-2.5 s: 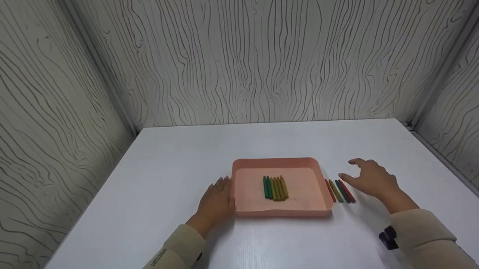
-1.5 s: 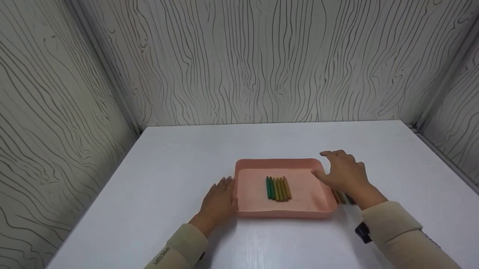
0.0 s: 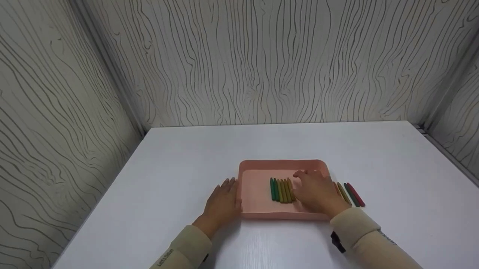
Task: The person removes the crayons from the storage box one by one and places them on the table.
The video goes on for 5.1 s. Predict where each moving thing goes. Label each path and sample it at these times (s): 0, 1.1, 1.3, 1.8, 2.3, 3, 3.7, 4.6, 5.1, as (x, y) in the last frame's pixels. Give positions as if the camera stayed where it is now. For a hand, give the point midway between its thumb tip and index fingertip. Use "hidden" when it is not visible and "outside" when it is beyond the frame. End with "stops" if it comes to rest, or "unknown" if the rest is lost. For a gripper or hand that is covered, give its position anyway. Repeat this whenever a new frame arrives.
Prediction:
yellow crayon: (291, 188) (292, 189) (292, 188) (294, 181) (304, 174) (330, 165) (357, 178) (359, 193) (360, 193)
right hand: (299, 189) (297, 200) (298, 200) (298, 190) (308, 180) (337, 174) (363, 188) (366, 200) (365, 200)

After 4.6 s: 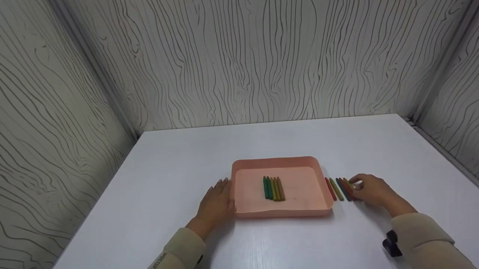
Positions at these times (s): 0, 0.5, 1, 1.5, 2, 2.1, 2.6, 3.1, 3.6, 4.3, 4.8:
right hand: (358, 194) (357, 194) (358, 185) (356, 170) (339, 160) (334, 159) (312, 161) (299, 169) (291, 179) (288, 190) (288, 195)

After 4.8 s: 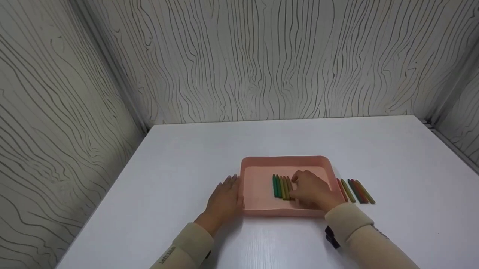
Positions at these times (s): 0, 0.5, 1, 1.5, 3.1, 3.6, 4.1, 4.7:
yellow crayon: (290, 188) (292, 184) (295, 183) (296, 171) (360, 172) (367, 185) (370, 191) (371, 192)
right hand: (297, 194) (299, 195) (301, 191) (300, 178) (366, 182) (374, 193) (375, 196) (375, 179)

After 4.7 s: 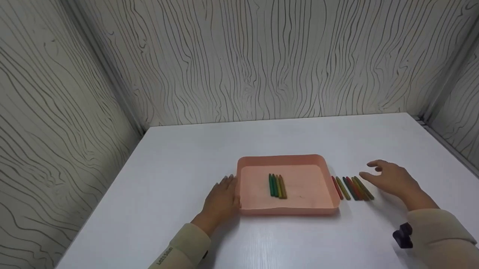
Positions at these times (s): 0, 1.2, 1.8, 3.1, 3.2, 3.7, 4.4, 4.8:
right hand: (369, 176) (330, 154) (307, 169) (291, 187) (290, 188) (287, 192) (287, 193) (286, 188)

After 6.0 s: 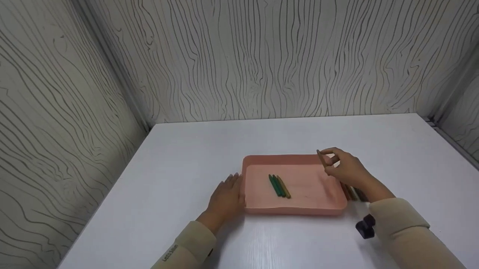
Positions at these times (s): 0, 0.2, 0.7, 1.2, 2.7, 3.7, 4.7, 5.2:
yellow crayon: (323, 160) (333, 161) (355, 167) (371, 178) (376, 190) stops
right hand: (328, 166) (339, 167) (361, 174) (376, 185) (384, 180) (350, 156) (309, 170) (298, 177)

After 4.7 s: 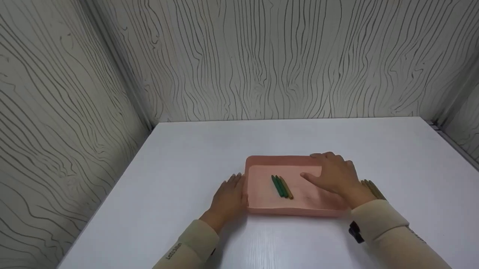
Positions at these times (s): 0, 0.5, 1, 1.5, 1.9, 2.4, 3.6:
yellow crayon: (287, 188) (287, 188) (287, 188) (287, 188) (286, 186) (286, 186) (330, 162)
right hand: (312, 171) (300, 178) (294, 185) (293, 189) (293, 194) (292, 196) (336, 171)

